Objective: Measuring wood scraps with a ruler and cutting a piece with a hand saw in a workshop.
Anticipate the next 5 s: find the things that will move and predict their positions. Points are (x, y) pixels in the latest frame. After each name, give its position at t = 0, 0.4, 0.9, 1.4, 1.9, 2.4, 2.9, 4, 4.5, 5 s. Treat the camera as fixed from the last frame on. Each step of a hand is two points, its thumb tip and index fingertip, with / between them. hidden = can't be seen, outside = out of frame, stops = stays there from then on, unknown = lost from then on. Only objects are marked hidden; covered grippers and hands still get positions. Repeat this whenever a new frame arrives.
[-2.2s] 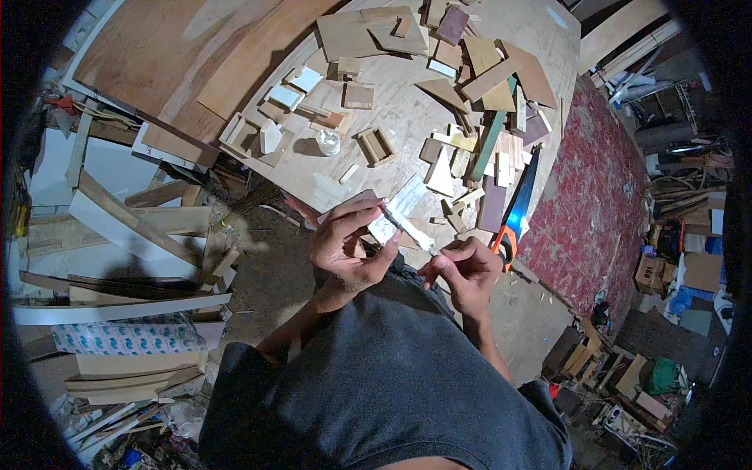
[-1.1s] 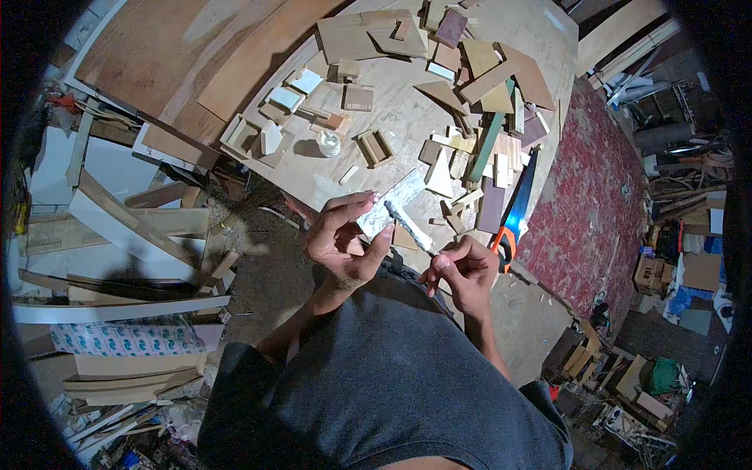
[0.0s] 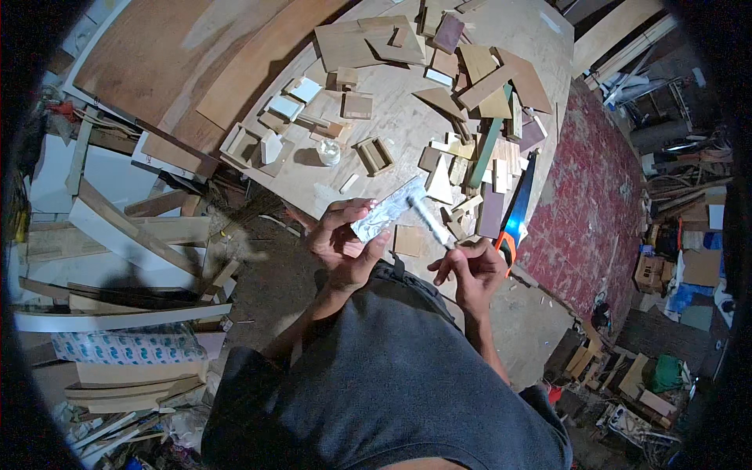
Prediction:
narrow wood strip: (389, 209) (390, 208) (392, 208) (396, 213) (409, 255) (409, 266) (409, 255) (411, 266) (409, 265) (407, 246)
glue-coated spreader stick: (431, 222) (431, 220) (436, 214) (448, 220) (434, 249) (441, 235) (434, 240) (437, 242) (437, 240) (431, 254)
left hand: (383, 236)/(364, 208) (384, 234)/(367, 207) (387, 233)/(370, 208) (382, 222)/(380, 187) (395, 246)/(415, 217) (400, 253)/(420, 255) (400, 243)/(421, 225) (399, 254)/(424, 237) (400, 253)/(420, 232) (397, 233)/(412, 206)
right hand: (455, 249)/(459, 259) (451, 246)/(457, 252) (456, 245)/(461, 250) (469, 248)/(476, 254) (471, 244)/(469, 243) (477, 234)/(475, 240) (474, 240)/(472, 250) (475, 241)/(475, 248) (474, 243)/(474, 254) (465, 251)/(470, 261)

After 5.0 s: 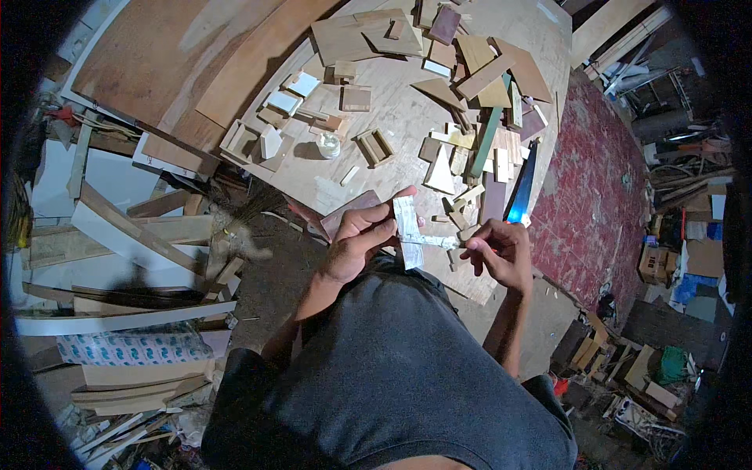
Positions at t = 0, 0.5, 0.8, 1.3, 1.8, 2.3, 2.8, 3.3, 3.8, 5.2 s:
narrow wood strip: (408, 233) (413, 230) (410, 226) (398, 218) (305, 239) (291, 256) (330, 234) (373, 229) (456, 211) (474, 212)
glue-coated spreader stick: (432, 241) (435, 232) (436, 255) (434, 252) (343, 142) (337, 141) (330, 136) stops
square plywood piece: (409, 231) (409, 231) (409, 231) (409, 231) (409, 231) (409, 231) (413, 241) (445, 224) (515, 233) (519, 229)
left hand: (397, 220)/(412, 193) (400, 220)/(415, 199) (399, 218)/(410, 187) (385, 210)/(395, 181) (291, 233)/(298, 211) (275, 250)/(279, 230) (318, 226)/(324, 207) (363, 222)/(365, 197) (454, 209)/(457, 173) (479, 210)/(478, 179)
right hand: (467, 237)/(472, 248) (471, 228)/(474, 237) (470, 242)/(475, 251) (462, 239)/(469, 250) (360, 148)/(371, 151) (347, 140)/(356, 136) (409, 245)/(416, 218) (440, 229)/(426, 222) (540, 208)/(478, 195) (546, 201)/(489, 194)

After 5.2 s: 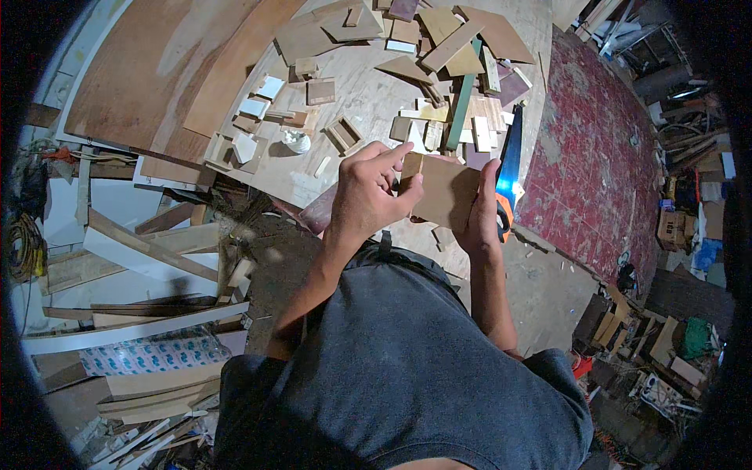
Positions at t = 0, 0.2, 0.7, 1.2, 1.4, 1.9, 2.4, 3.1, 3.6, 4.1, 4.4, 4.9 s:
narrow wood strip: (411, 182) (413, 183) (416, 185) (416, 183) (417, 182) (421, 180) (412, 183) (400, 188) (395, 192) (391, 190) (386, 197) (382, 201)
square plywood piece: (445, 193) (448, 194) (448, 196) (444, 190) (447, 187) (444, 182) (432, 182) (417, 187) (406, 191) (394, 189) (381, 194) (387, 198)
left hand: (416, 179)/(411, 146) (418, 180)/(413, 146) (419, 180)/(417, 148) (422, 176)/(416, 143) (423, 174)/(417, 142) (427, 173)/(414, 137) (411, 182)/(413, 173) (401, 184)/(405, 178) (399, 186)/(398, 185) (392, 184)/(396, 182) (390, 185)/(395, 181) (387, 191)/(394, 184)
right hand: (499, 158)/(433, 161) (499, 156)/(432, 163) (503, 159)/(439, 159) (505, 156)/(442, 157) (505, 154)/(444, 157) (510, 154)/(444, 157) (504, 150)/(438, 156) (488, 149)/(430, 161) (472, 151)/(430, 163) (447, 159)/(424, 166) (439, 158)/(419, 172) (439, 160)/(417, 173)

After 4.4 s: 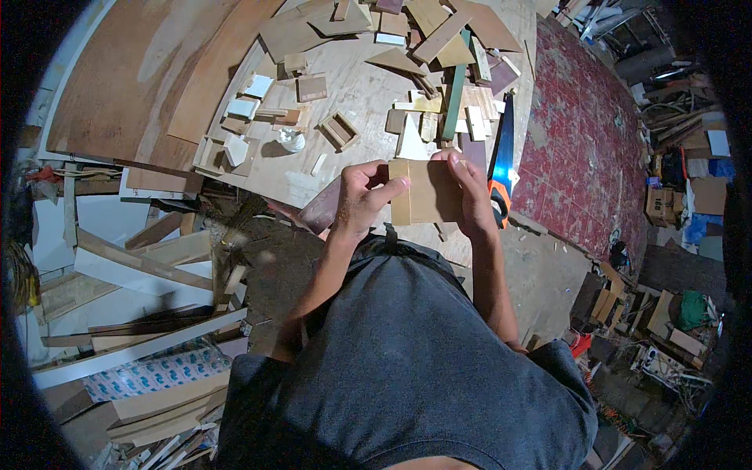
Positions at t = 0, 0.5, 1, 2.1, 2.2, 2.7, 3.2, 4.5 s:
narrow wood strip: (401, 192) (398, 197) (397, 197) (434, 211) (423, 208) (389, 167) (385, 187) (386, 188)
square plywood piece: (432, 192) (433, 195) (433, 196) (423, 214) (416, 218) (422, 185) (425, 190) (426, 194)
left hand: (405, 179)/(408, 175) (404, 186)/(409, 178) (402, 186)/(406, 179) (402, 208)/(433, 187) (401, 205)/(426, 196) (405, 166)/(404, 171) (389, 169)/(396, 158) (396, 175)/(399, 163)
right hand: (454, 152)/(433, 165) (457, 153)/(432, 167) (454, 151)/(430, 169) (425, 182)/(399, 188) (422, 186)/(390, 196) (441, 180)/(444, 178) (445, 170)/(445, 171) (444, 177)/(445, 179)

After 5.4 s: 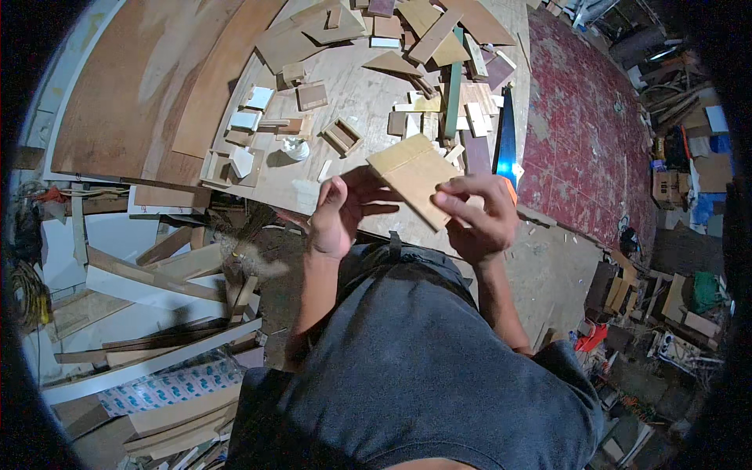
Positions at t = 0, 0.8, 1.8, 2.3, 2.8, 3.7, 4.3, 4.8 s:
narrow wood strip: (398, 154) (417, 205) (392, 198) (407, 198) (424, 198) (418, 200) (420, 196) (424, 196)
square plywood piece: (422, 187) (389, 181) (418, 205) (434, 204) (451, 201) (447, 204) (448, 202) (453, 203)
left hand: (345, 182)/(382, 161) (367, 172)/(369, 172) (392, 200)/(390, 205) (415, 173)/(413, 167) (428, 169)/(425, 165) (426, 171)/(425, 167) (431, 173)/(426, 158) (434, 172)/(429, 166)
right hand: (442, 199)/(438, 194) (451, 175)/(446, 156) (433, 192)/(431, 181) (451, 196)/(449, 181) (466, 190)/(463, 175) (467, 193)/(463, 178) stops

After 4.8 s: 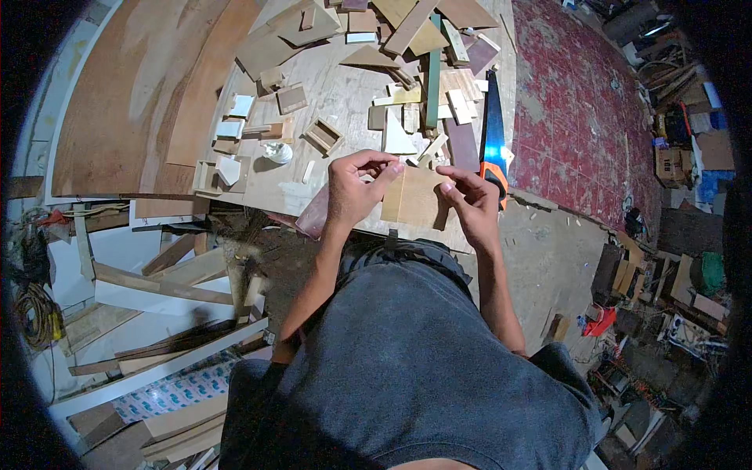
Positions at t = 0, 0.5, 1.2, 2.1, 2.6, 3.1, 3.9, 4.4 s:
left hand: (400, 168)/(396, 162) (402, 168)/(397, 160) (402, 174)/(398, 165) (399, 180)/(397, 171) (400, 176)/(395, 168) (405, 172)/(400, 161) (401, 179)/(397, 177) (394, 195)/(395, 196)

